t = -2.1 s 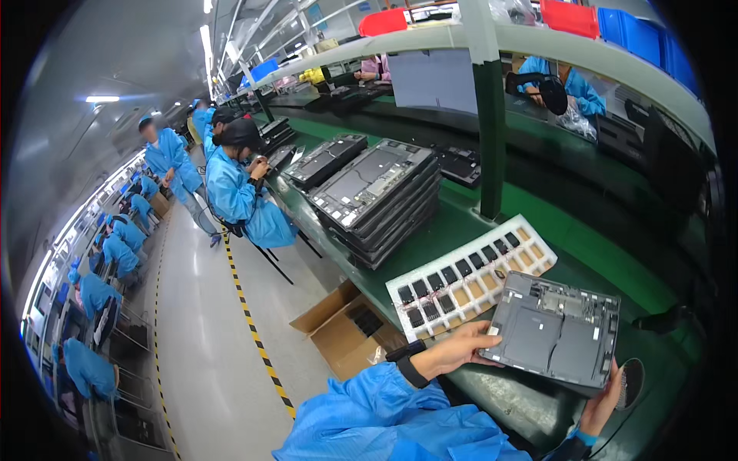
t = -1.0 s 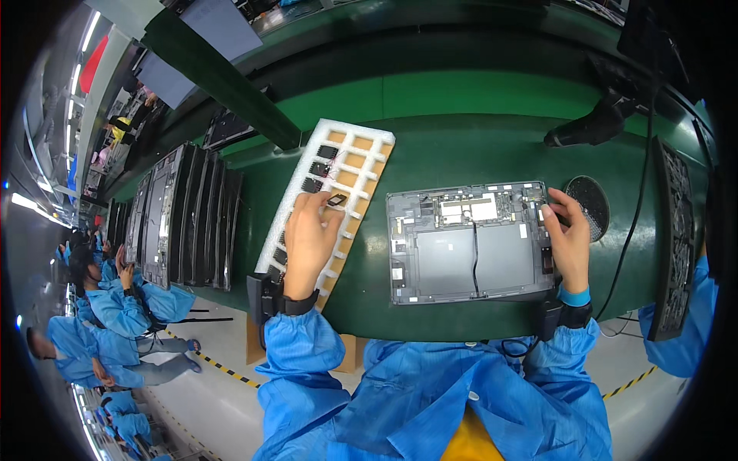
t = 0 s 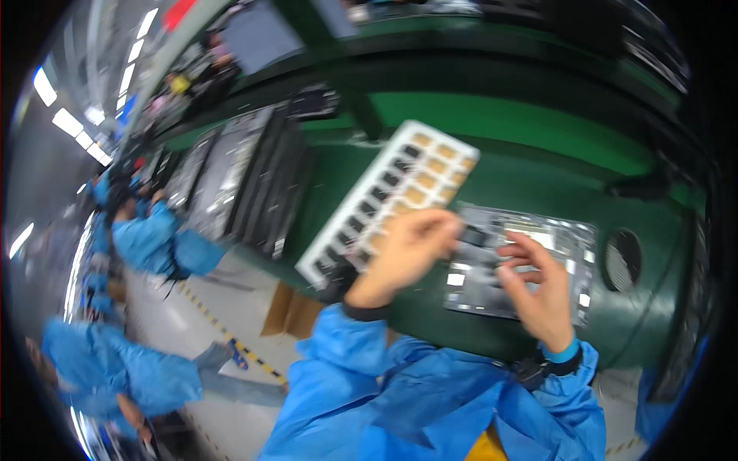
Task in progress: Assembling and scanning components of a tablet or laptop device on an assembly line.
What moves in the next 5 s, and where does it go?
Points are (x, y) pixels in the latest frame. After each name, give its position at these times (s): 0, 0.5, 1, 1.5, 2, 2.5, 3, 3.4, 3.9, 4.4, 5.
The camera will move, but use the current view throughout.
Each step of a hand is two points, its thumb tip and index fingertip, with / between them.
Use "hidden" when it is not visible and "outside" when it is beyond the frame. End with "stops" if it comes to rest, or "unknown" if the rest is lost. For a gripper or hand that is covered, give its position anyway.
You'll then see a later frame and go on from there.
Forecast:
gray open tablet chassis: (519, 265) (519, 265) (519, 265) (519, 265) (519, 265) (519, 265) (519, 265) (519, 265) (526, 268) (540, 272) (540, 273)
small black wired speaker module: (473, 236) (504, 222) (500, 222) (483, 231) (483, 219) (476, 237) (472, 237) (470, 240) (466, 245) (461, 242) hidden
black electric screwdriver: (641, 186) (641, 186) (641, 186) (641, 186) (641, 186) (641, 186) (641, 186) (641, 186) (641, 186) (647, 184) (702, 271)
left hand: (457, 224)/(461, 227) (492, 266)/(492, 256) (459, 216)/(462, 207) (462, 229)/(466, 216) (463, 218)/(466, 211) (464, 229)/(465, 224) (463, 230)/(465, 222) (463, 231)/(463, 221) (470, 231)/(464, 215) (467, 240)/(460, 206) (460, 242)/(457, 211)
right hand: (504, 273)/(509, 237) (507, 226)/(503, 222) (503, 223)/(502, 218) (484, 235)/(486, 221) (496, 235)/(494, 226) (485, 257)/(482, 250) (483, 257)/(481, 248) (488, 261)/(484, 255) (553, 265)/(555, 253) (622, 186)/(628, 179) (672, 255)/(678, 250)

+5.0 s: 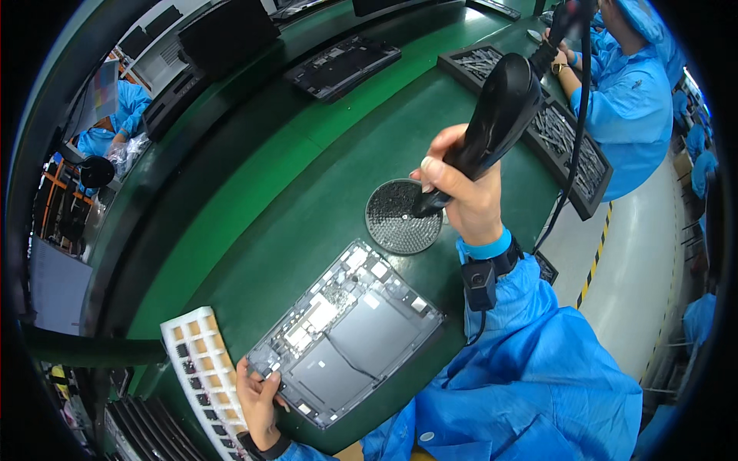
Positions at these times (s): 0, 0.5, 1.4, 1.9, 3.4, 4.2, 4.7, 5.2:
gray open tablet chassis: (344, 332) (348, 329) (350, 330) (347, 328) (329, 346) (327, 348) stops
black electric screwdriver: (490, 124) (460, 137) (452, 151) (431, 145) (203, 394) (198, 391) (195, 389) (205, 332)
left hand: (276, 376)/(251, 354) (270, 376)/(247, 359) (269, 379)/(243, 361) (273, 375)/(247, 356) (292, 364)/(262, 343) stops
right hand: (430, 166)/(434, 144) (409, 174)/(423, 165) (402, 184)/(400, 142) (391, 181)/(393, 139) (190, 364)/(190, 351) unknown

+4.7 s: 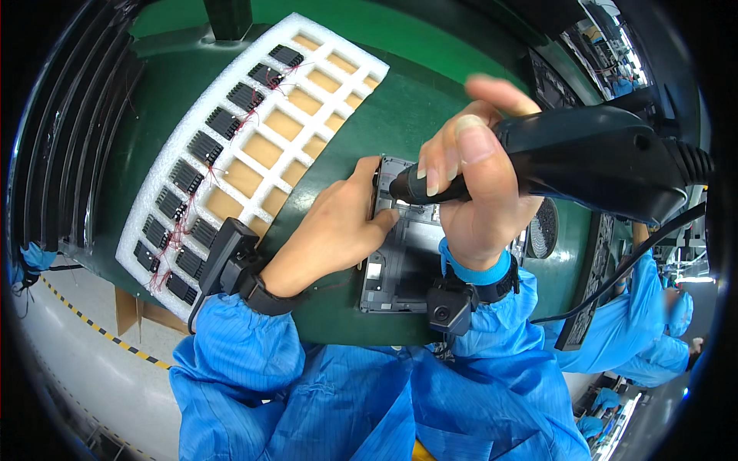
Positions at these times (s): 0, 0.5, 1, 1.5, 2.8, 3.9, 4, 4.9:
gray open tablet chassis: (429, 236) (427, 241) (411, 230) (400, 232) (414, 230) (433, 245) (434, 244) (450, 249)
black electric screwdriver: (553, 159) (614, 176) (624, 248) (619, 243) (622, 261) (564, 212) (562, 208) (600, 210)
left hand: (390, 213)/(379, 167) (380, 213)/(364, 163) (353, 199)/(338, 151) (349, 199)/(328, 148) (352, 202)/(331, 148) (396, 198)/(388, 158) (396, 198)/(387, 159) (404, 230)/(407, 210)
right hand: (471, 123)/(471, 79) (583, 153)/(585, 120) (642, 252)/(622, 224) (631, 251)/(604, 214) (633, 298)/(621, 229) (614, 264)/(489, 153) (617, 257)/(498, 164) (637, 262)/(539, 156)

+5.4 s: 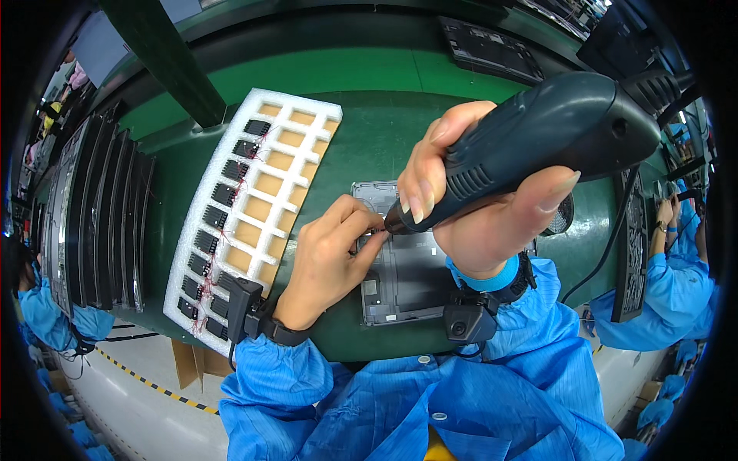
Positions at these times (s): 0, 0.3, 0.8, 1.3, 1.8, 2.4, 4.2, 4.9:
gray open tablet chassis: (431, 251) (431, 252) (433, 250) (432, 247) (431, 247) (433, 247) (433, 248) (407, 243)
small black wired speaker module: hidden hidden hidden (368, 237) (369, 230) (371, 231) (363, 232) (343, 220)
black electric screwdriver: (525, 144) (518, 145) (499, 152) (409, 197) (381, 210) (326, 249) (590, 143) (590, 143)
left hand: (382, 236)/(376, 225) (382, 233)/(376, 225) (379, 240)/(375, 219) (361, 220)/(348, 193) (361, 220)/(350, 191) (364, 223)/(356, 198) (364, 243)/(342, 253) (368, 266)/(346, 226)
right hand: (599, 190)/(425, 132) (590, 188)/(427, 130) (587, 184)/(427, 124) (513, 214)/(383, 149) (496, 229)/(370, 150) (454, 286)/(337, 185) (523, 276)/(530, 251) (512, 282)/(521, 255)

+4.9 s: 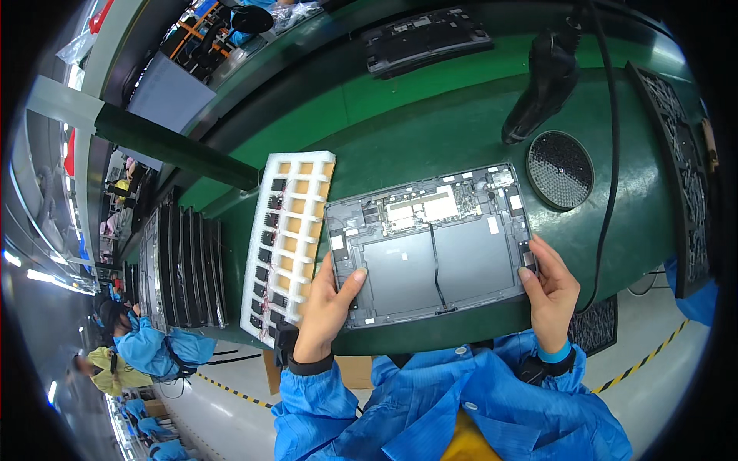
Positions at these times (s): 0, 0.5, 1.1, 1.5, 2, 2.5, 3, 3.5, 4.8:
gray open tablet chassis: (429, 245) (424, 242) (299, 105) (299, 90) (301, 103) (304, 98) (268, 121) stops
gray open tablet chassis: (151, 267) (151, 267) (151, 267) (151, 267) (151, 267) (151, 267) (151, 267) (151, 267) (411, 276)
left hand: (366, 275)/(353, 245) (359, 276)/(346, 234) (245, 124)/(250, 119) (255, 113)/(261, 112) (262, 139)/(259, 136) (301, 91)/(301, 86) (366, 74)/(358, 81) (378, 74)/(370, 80) (391, 283)/(387, 258)
right hand: (526, 272)/(532, 241) (519, 272)/(523, 246) (527, 269)/(533, 242) (526, 266)/(532, 240) (526, 270)/(533, 243) (521, 271)/(527, 246) (519, 269)/(522, 247) (520, 264)/(520, 249) (559, 233)/(554, 212)

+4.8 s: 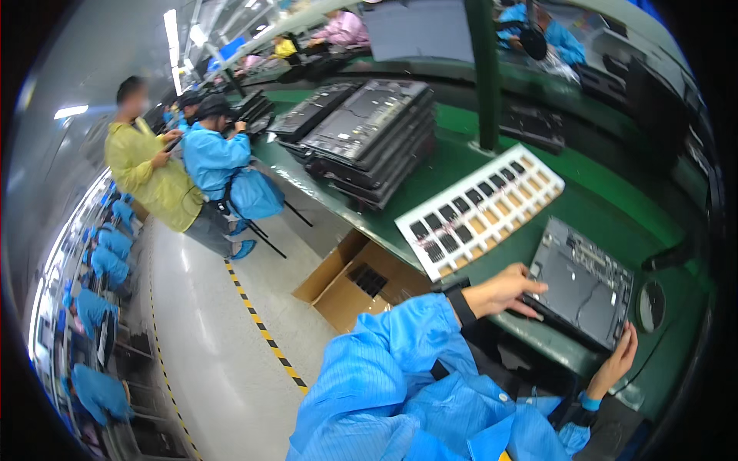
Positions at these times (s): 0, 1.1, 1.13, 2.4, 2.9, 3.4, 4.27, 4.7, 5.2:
small black wired speaker module: hidden (453, 234) (453, 234) (456, 235) (475, 207) (539, 217) (535, 230) (542, 235) (554, 237)
left hand: (544, 285)/(535, 272) (470, 194)/(467, 193) (469, 192)/(466, 190) (450, 239)/(459, 228) (467, 218)/(471, 199) (534, 221)/(540, 213) (534, 238)/(533, 219) (546, 243)/(544, 225) (539, 243)/(539, 227)
right hand: (628, 335)/(630, 324) (612, 342)/(615, 332) (611, 341)/(615, 331) (616, 342)/(617, 333) (621, 343)/(625, 332) (628, 331)/(641, 312) (542, 252)/(548, 231) (551, 253)/(557, 222) (560, 249)/(558, 227)

